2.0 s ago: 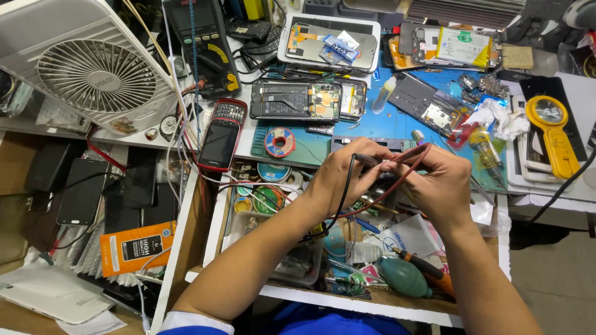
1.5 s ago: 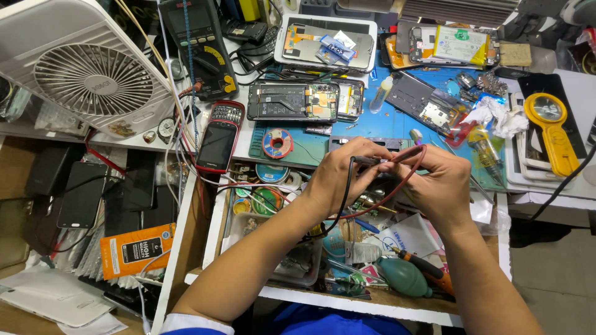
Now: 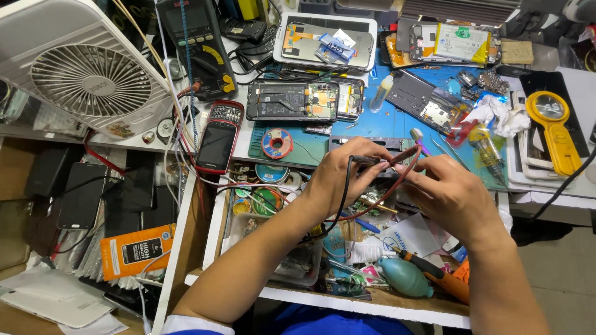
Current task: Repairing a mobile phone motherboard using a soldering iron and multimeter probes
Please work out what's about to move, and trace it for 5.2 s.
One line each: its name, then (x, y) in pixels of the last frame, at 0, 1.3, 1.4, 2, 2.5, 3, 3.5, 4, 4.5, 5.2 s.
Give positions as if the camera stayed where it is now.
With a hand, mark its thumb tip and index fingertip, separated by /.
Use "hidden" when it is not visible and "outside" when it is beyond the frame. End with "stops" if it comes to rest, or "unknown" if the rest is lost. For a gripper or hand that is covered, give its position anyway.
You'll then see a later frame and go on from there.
red multimeter probe: (403, 156) (403, 157) (404, 157) (404, 157) (404, 157) (404, 156) (441, 174) (442, 179) (435, 181) (433, 184)
right hand: (405, 189)/(396, 169) (404, 183)/(398, 176) (404, 185)/(400, 177) (405, 184)/(397, 175) (403, 185)/(397, 176) (403, 181)/(406, 166) (422, 164)/(418, 162) (426, 165)/(416, 162) (418, 171)/(408, 171) (416, 173)/(406, 174)

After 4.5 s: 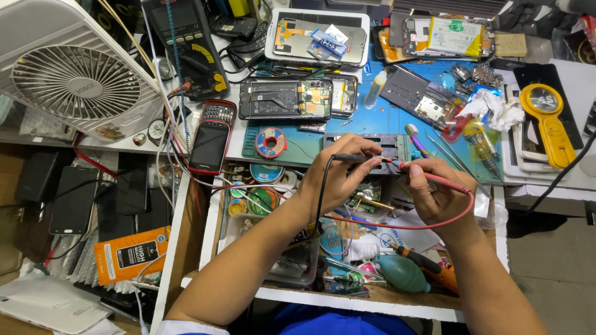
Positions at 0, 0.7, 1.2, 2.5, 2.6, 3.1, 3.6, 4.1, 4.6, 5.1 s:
red multimeter probe: (430, 177) (429, 180) (427, 180) (398, 146) (397, 147) (392, 150) (375, 159) (434, 169) (433, 173) (435, 174)
right hand: (413, 167)/(403, 167) (411, 169)/(401, 171) (407, 169)/(399, 169) (378, 153)/(387, 152) (377, 154)/(387, 153) (396, 163)/(404, 145) (384, 159)/(379, 152) (409, 158)/(406, 157) (406, 162)/(403, 161) (408, 162)/(405, 163)

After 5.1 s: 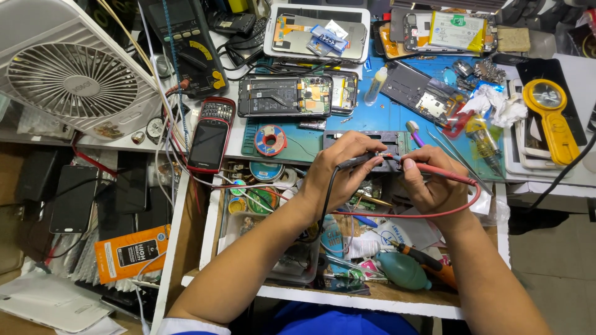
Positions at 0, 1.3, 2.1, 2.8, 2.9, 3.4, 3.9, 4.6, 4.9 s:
red multimeter probe: (436, 171) (422, 182) (422, 181) (421, 181) (421, 181) (421, 185) (416, 193) (402, 205) (403, 205)
right hand: (409, 159)/(406, 160) (397, 169)/(395, 167) (397, 168)/(396, 166) (397, 168)/(395, 166) (397, 168)/(395, 166) (394, 170)/(394, 168) (393, 177)/(396, 175) (389, 182)/(398, 186) (394, 180)/(401, 190)

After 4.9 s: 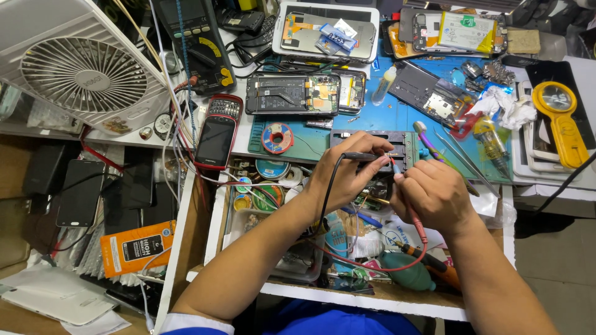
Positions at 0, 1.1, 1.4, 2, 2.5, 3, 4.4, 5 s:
right hand: (401, 180)/(408, 190) (402, 178)/(409, 191) (402, 178)/(409, 191) (400, 180)/(407, 190) (392, 180)/(396, 181) stops

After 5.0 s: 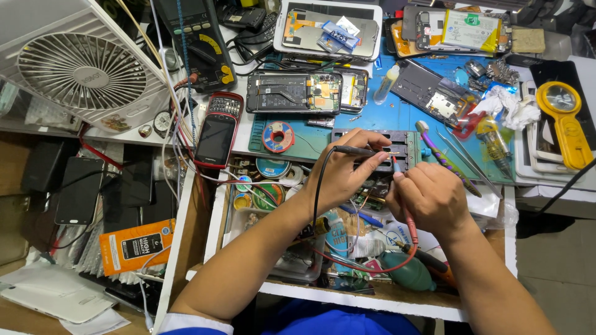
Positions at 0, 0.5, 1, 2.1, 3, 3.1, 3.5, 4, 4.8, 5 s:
red multimeter probe: (406, 207) (404, 207) (404, 207) (420, 223) (462, 183) (464, 186) (418, 175) (412, 169) (445, 181) (444, 179)
black multimeter probe: (359, 152) (360, 154) (359, 154) (358, 163) (334, 170) (340, 170) (344, 167) (343, 165) (348, 180) (346, 182)
left hand: (384, 150)/(388, 141) (386, 152)/(390, 144) (385, 152)/(389, 144) (389, 160)/(394, 143) (361, 149)/(375, 127) (364, 148)/(377, 133) (371, 141)/(376, 138) (372, 138)/(375, 136) (387, 153)/(385, 161) (388, 153)/(385, 163)
right hand: (396, 181)/(400, 180) (392, 181)/(395, 179) (392, 181)/(396, 179) (404, 197)/(417, 195) (465, 205)/(462, 128) (453, 196)/(459, 132) (405, 148)/(394, 158) (400, 148)/(391, 149) (404, 157)/(420, 160) (400, 157)/(417, 160)

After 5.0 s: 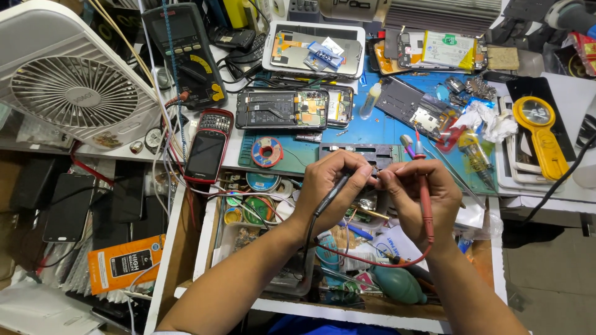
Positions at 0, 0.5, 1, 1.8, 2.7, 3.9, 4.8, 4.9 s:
red multimeter probe: (425, 192) (426, 190) (428, 203) (433, 197) (428, 194) (425, 198) (438, 188) (439, 190)
black multimeter probe: (331, 195) (331, 198) (328, 200) (331, 198) (333, 199) (331, 195) (340, 213) (339, 214)
tiny phone circuit component: (376, 172) (377, 175) (379, 180) (382, 180) (381, 179) (375, 172) (387, 179) (387, 180)
left hand: (369, 168)/(368, 177) (370, 168)/(369, 179) (371, 170)/(370, 181) (372, 174)/(375, 185) (374, 174)/(376, 186) (372, 177)/(374, 178) (378, 178)/(382, 174) (378, 178)/(381, 175)
right hand: (382, 171)/(398, 174) (385, 171)/(401, 174) (381, 183)/(402, 185) (390, 175)/(405, 180) (388, 174)/(402, 176) (386, 176)/(403, 184) (397, 174)/(417, 172) (398, 175)/(416, 173)

